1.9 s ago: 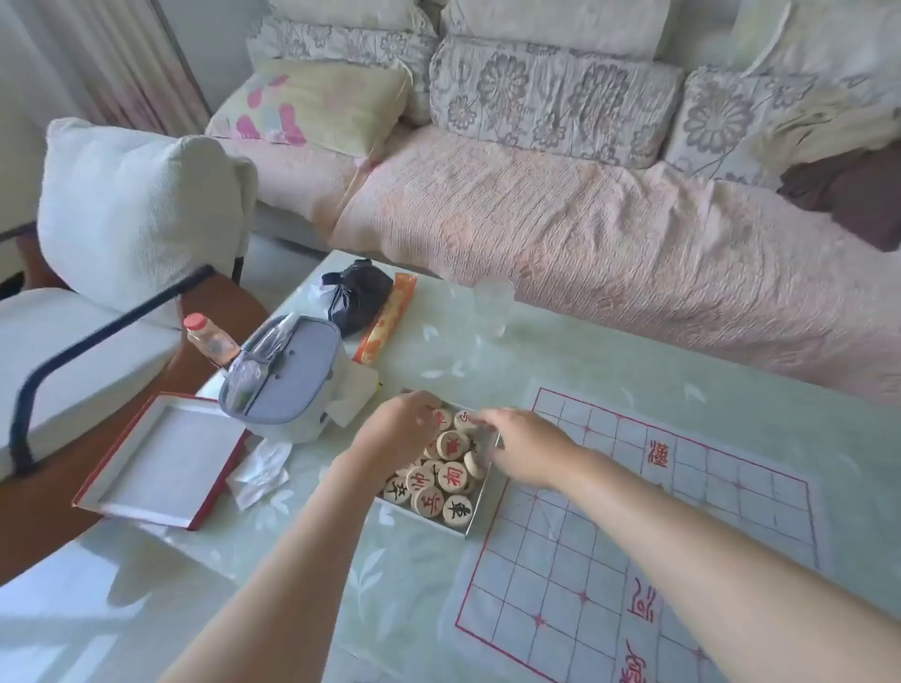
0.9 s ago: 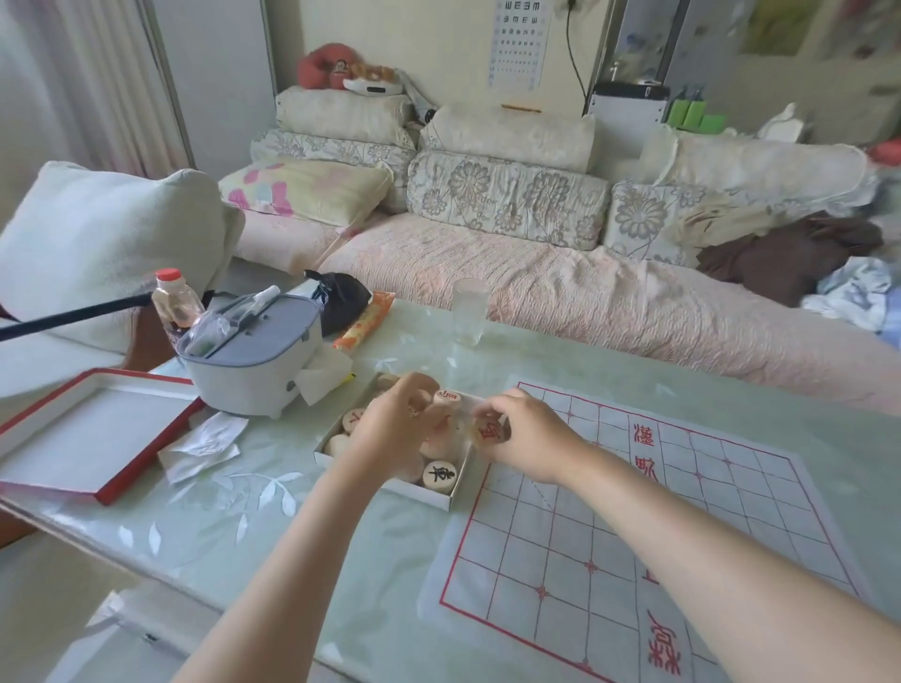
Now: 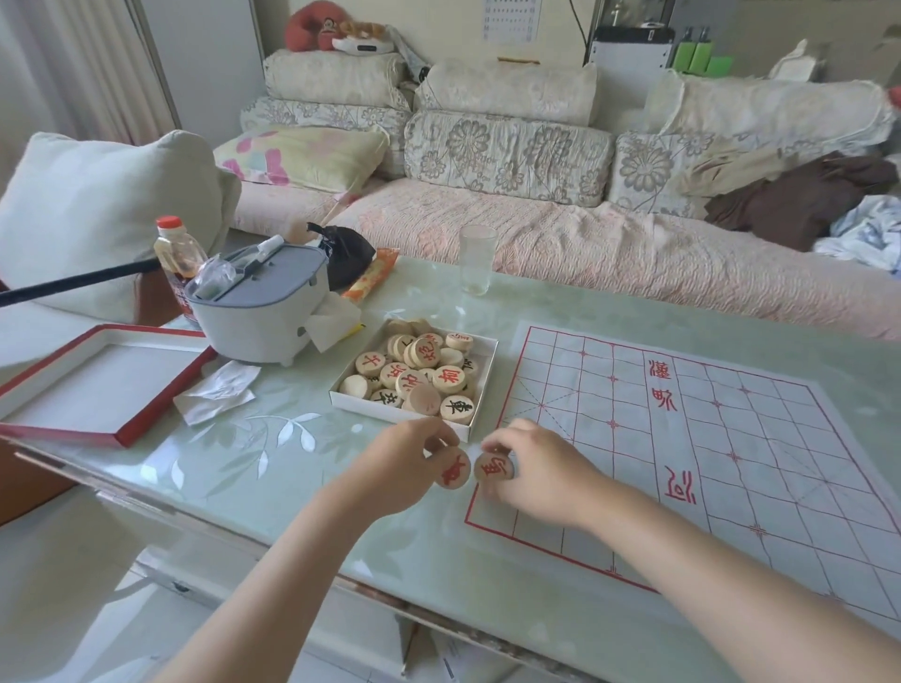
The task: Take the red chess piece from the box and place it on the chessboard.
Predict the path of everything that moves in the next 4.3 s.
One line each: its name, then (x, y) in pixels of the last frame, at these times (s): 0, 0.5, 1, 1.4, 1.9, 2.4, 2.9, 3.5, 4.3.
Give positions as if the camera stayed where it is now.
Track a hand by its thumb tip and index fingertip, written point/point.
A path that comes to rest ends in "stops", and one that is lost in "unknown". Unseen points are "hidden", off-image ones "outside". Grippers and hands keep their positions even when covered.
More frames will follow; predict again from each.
red chariot chess piece: (452, 469) (466, 460) (466, 509) (473, 514) stops
red elephant chess piece: (449, 377) (449, 377) (449, 377) (449, 377) (449, 377) (457, 366) (512, 426) (490, 445) (490, 445)
red soldier chess piece: hidden (422, 401) (422, 401) (422, 401) (422, 401) (425, 380) (458, 382) (477, 384) (564, 380)
left hand: (449, 447)/(457, 443) (465, 444)/(454, 445) (475, 514)/(462, 483) (484, 533)/(479, 488) (406, 383)/(412, 360) (414, 392)/(427, 377) (452, 362)/(455, 356) (472, 374)/(477, 368) (540, 369)/(542, 372)
right hand: (477, 482)/(477, 447) (461, 490)/(448, 432) (472, 501)/(461, 459) (484, 492)/(471, 452) (467, 389)/(450, 363) (449, 376)/(445, 341) (508, 441)/(502, 403) (494, 458)/(479, 403) (554, 397)/(554, 372)

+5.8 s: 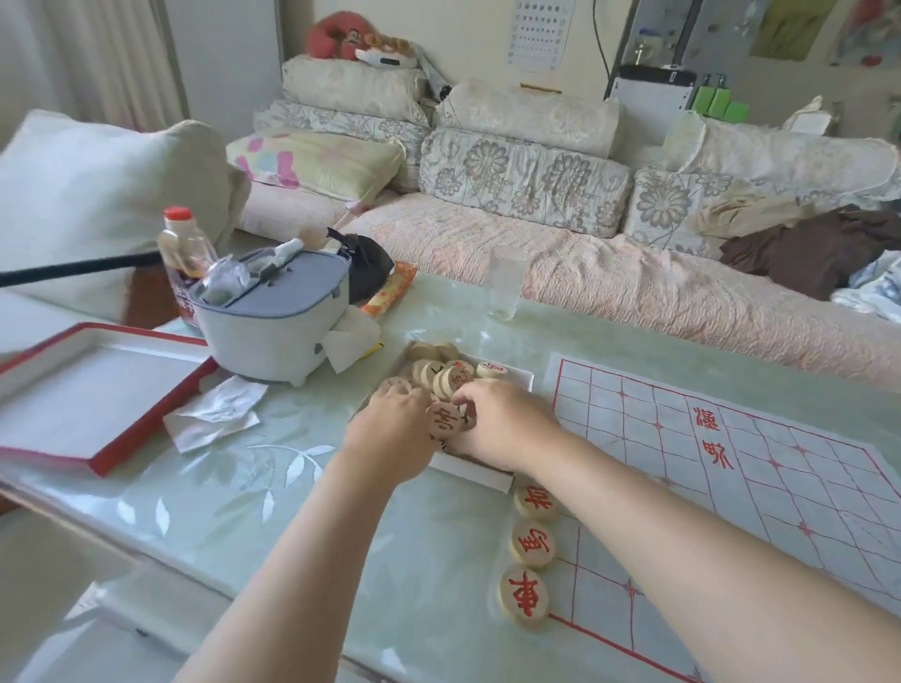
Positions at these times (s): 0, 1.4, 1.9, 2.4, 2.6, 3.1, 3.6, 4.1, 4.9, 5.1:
red cannon chess piece: (456, 377) (498, 381) (640, 579) (627, 583) stops
red general chess piece: hidden (453, 409) (563, 470) (594, 476) (588, 462) (568, 428) (549, 436) hidden hidden hidden
red soldier chess piece: hidden hidden hidden hidden hidden hidden hidden hidden (394, 382) (377, 373)
left hand: (423, 422)/(427, 399) (451, 409)/(471, 390) (554, 467)/(571, 441) (593, 467)/(584, 452) (580, 455)/(565, 433) (529, 460)/(497, 401) (512, 442)/(482, 395) (401, 403)/(403, 381) (376, 378)/(386, 353) (370, 380)/(376, 347)
right hand: (445, 428)/(449, 404) (480, 392)/(483, 361) (638, 591)/(627, 550) (604, 523)/(599, 451) (581, 492)/(581, 439) (561, 446)/(562, 424) (535, 421)/(538, 389) (425, 392)/(451, 373) (405, 403)/(416, 342) (413, 405)/(431, 372)

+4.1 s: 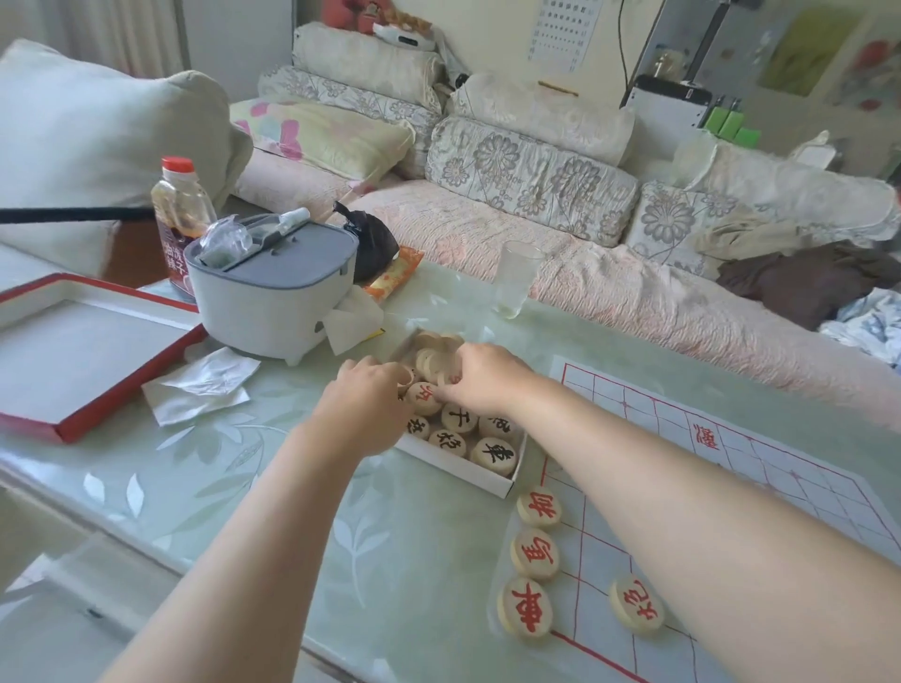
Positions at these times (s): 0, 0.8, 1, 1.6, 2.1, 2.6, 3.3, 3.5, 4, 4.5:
red soldier chess piece: (424, 396) (425, 397) (425, 397) (517, 373) (682, 469) (688, 491) (675, 491) stops
red soldier chess piece: hidden (403, 370) (385, 359) (456, 362) (627, 444) (667, 461) (696, 441) (676, 431) hidden hidden
left hand: (408, 393)/(410, 371) (384, 365)/(396, 339) (378, 366)/(386, 332) (458, 365)/(457, 339) (626, 430)/(625, 416) (687, 455)/(673, 451) (596, 430)/(598, 413) (586, 434)/(588, 424) (591, 423)/(590, 405) (464, 405)/(469, 385)
right hand: (433, 385)/(459, 367) (413, 394)/(428, 330) (421, 397)/(440, 364) (501, 376)/(511, 355) (672, 478)/(670, 462) (682, 487)/(672, 435) (683, 443)/(690, 436) (670, 434)/(673, 432) (644, 416)/(639, 395) (522, 377)/(500, 354)

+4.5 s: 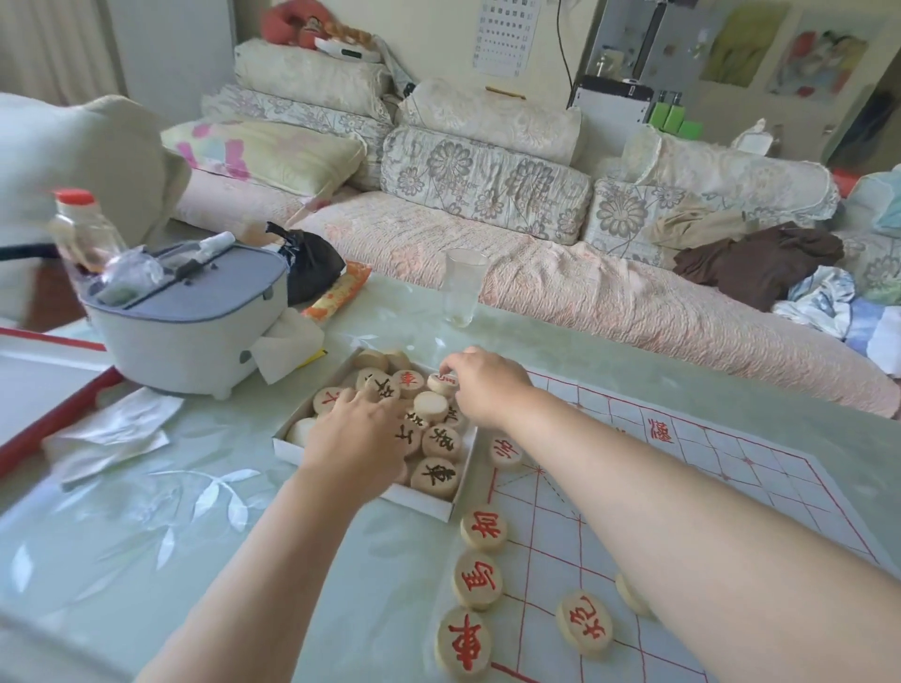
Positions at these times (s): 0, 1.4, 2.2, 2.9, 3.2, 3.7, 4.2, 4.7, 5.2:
red horse chess piece: (443, 382) (302, 386) (464, 416) (463, 431) (513, 434) (547, 428) (530, 377) (516, 382) hidden
red advisor chess piece: (329, 401) hidden (521, 417) (483, 480) stops
left hand: (399, 427)/(405, 404) (311, 388)/(296, 353) (473, 428)/(469, 388) (473, 454)/(473, 405) (530, 460)/(527, 413) (554, 419)/(541, 404) (516, 447)/(527, 432) (481, 416)/(489, 391) (382, 431)/(377, 393)
right hand: (465, 390)/(441, 368) (321, 415)/(317, 378) (514, 434)/(514, 405) (506, 483)/(475, 458) (524, 439)/(512, 429) (542, 454)/(547, 421) (525, 393)/(529, 375) (509, 378)/(517, 357) (406, 385)/(405, 363)

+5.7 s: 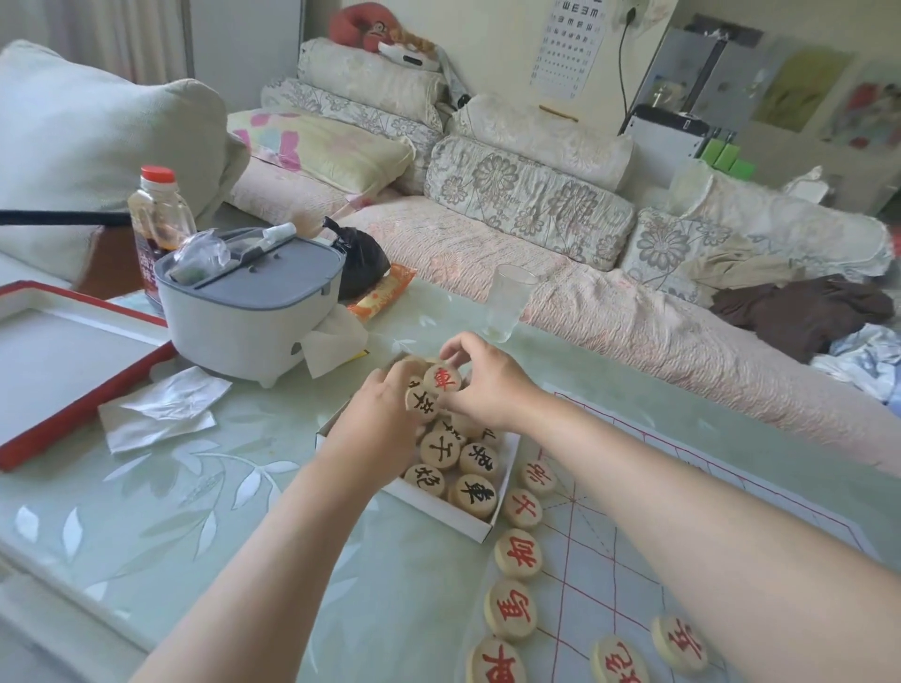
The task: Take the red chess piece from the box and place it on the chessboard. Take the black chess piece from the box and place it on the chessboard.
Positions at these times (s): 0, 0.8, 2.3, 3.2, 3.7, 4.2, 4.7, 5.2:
red chariot chess piece: (442, 379) hidden (597, 473) (589, 443) (576, 414) (568, 382) (556, 389) (556, 389)
left hand: (412, 408)/(425, 363) (399, 388)/(403, 366) (610, 493)/(608, 446) (618, 468)/(604, 425) (582, 450)/(576, 401) (550, 465)/(559, 454) (542, 457)/(559, 441) (442, 409)/(449, 383)
right hand: (436, 397)/(442, 358) (438, 402)/(438, 392) (665, 434)/(673, 431) (605, 424)/(591, 422) (576, 417)/(575, 408) (564, 388)/(577, 396) (550, 377)/(557, 366) (477, 399)/(460, 389)

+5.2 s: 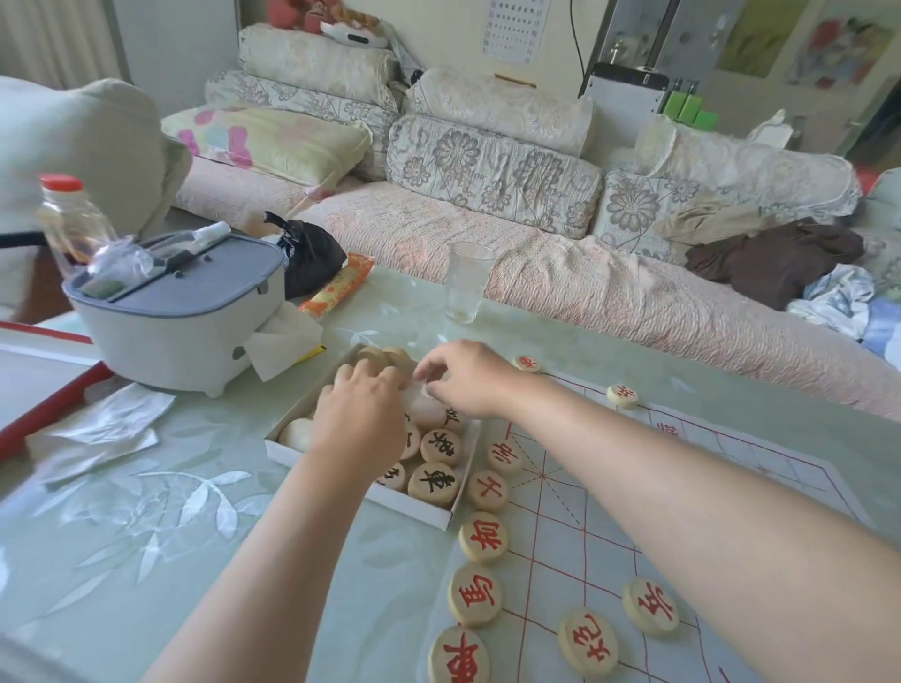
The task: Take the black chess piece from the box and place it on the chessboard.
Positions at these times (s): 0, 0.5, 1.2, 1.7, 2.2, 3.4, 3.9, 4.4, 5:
black general chess piece: hidden hidden (437, 390) (419, 376) (540, 405) outside outside outside outside
black advisor chess piece: (425, 410) (425, 410) (387, 390) (384, 394) (490, 406) (801, 629) (824, 628) outside outside
left hand: (394, 399)/(401, 371) (379, 416)/(387, 373) (365, 396)/(363, 415) (374, 389)/(363, 418) (508, 418)/(512, 424) outside/(892, 629) outside outside outside
right hand: (433, 384)/(415, 376) (427, 404)/(406, 393) (442, 381)/(445, 376) (414, 376)/(429, 368) (550, 391)/(517, 392) outside outside outside outside

